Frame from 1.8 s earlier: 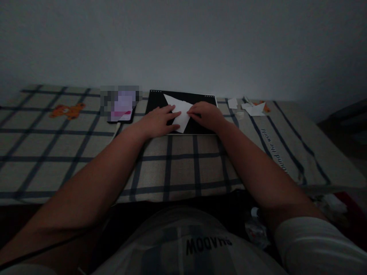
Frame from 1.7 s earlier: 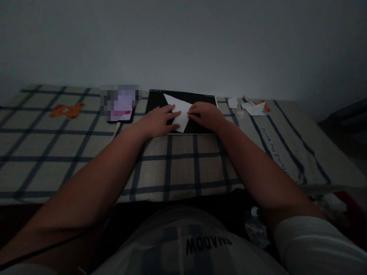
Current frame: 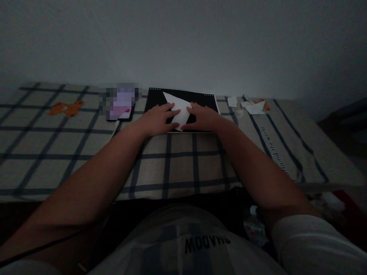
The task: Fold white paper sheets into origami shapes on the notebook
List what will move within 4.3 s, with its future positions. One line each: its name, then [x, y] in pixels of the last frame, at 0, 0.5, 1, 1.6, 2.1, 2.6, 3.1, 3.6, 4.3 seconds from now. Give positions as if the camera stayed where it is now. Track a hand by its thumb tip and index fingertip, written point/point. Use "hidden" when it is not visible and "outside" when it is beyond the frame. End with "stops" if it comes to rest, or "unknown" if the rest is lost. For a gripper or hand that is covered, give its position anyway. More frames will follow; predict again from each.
right hand: [180, 130]/[184, 109] [183, 125]/[186, 107] [188, 117]/[186, 108] [189, 114]/[188, 115] [189, 117]/[188, 119] [192, 115]/[191, 115] [195, 107]/[194, 111] [192, 109]/[192, 111] [194, 106]/[193, 110]

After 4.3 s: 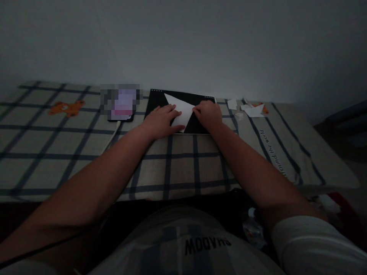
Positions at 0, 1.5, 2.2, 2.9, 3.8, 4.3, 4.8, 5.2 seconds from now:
white paper folded into a triangle: [181, 111] [183, 121] [180, 120] stops
left hand: [182, 127]/[180, 113] [180, 119]/[182, 117] [176, 119]/[176, 119] [178, 121]/[179, 113] [179, 121]/[182, 112] [179, 121]/[182, 112] stops
right hand: [194, 108]/[194, 111] [194, 115]/[185, 111] [193, 112]/[187, 113] [195, 112]/[187, 112] [193, 115]/[187, 115] [194, 111]/[186, 111] [192, 114]/[185, 114] [193, 114]/[188, 116]

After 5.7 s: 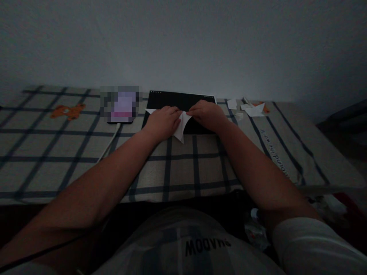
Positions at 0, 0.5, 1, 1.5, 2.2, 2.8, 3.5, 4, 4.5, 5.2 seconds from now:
white paper folded into a triangle: [179, 124] [178, 122] [174, 119] [172, 116] [169, 113] [166, 110] stops

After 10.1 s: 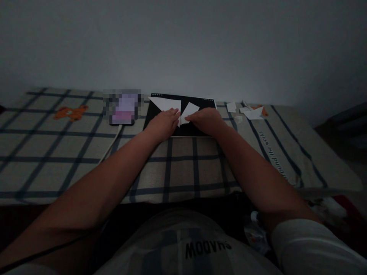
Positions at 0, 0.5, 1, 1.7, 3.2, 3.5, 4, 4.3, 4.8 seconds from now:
left hand: [178, 121]/[180, 114] [178, 120]/[181, 112] [177, 121]/[180, 114] [177, 121]/[178, 112] [176, 122]/[180, 114] [179, 127]/[180, 113] [182, 130]/[180, 113] stops

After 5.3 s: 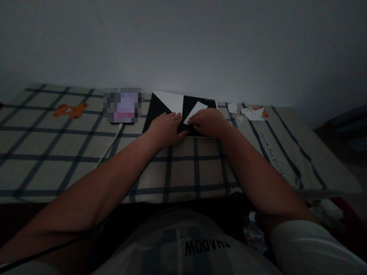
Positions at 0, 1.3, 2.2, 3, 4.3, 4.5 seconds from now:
white rectangular paper strip: [196, 112] [193, 117] [187, 116] [184, 117] [186, 114] [187, 113]
left hand: [186, 132]/[183, 117] [175, 121]/[190, 118] [183, 117]/[178, 118] [183, 113]/[177, 119] [185, 120]/[174, 125] [184, 120]/[175, 125]
right hand: [194, 123]/[189, 123] [200, 100]/[196, 100] [189, 109]/[188, 108] [186, 113]/[184, 111] [189, 108]/[189, 112] [190, 107]/[190, 113]

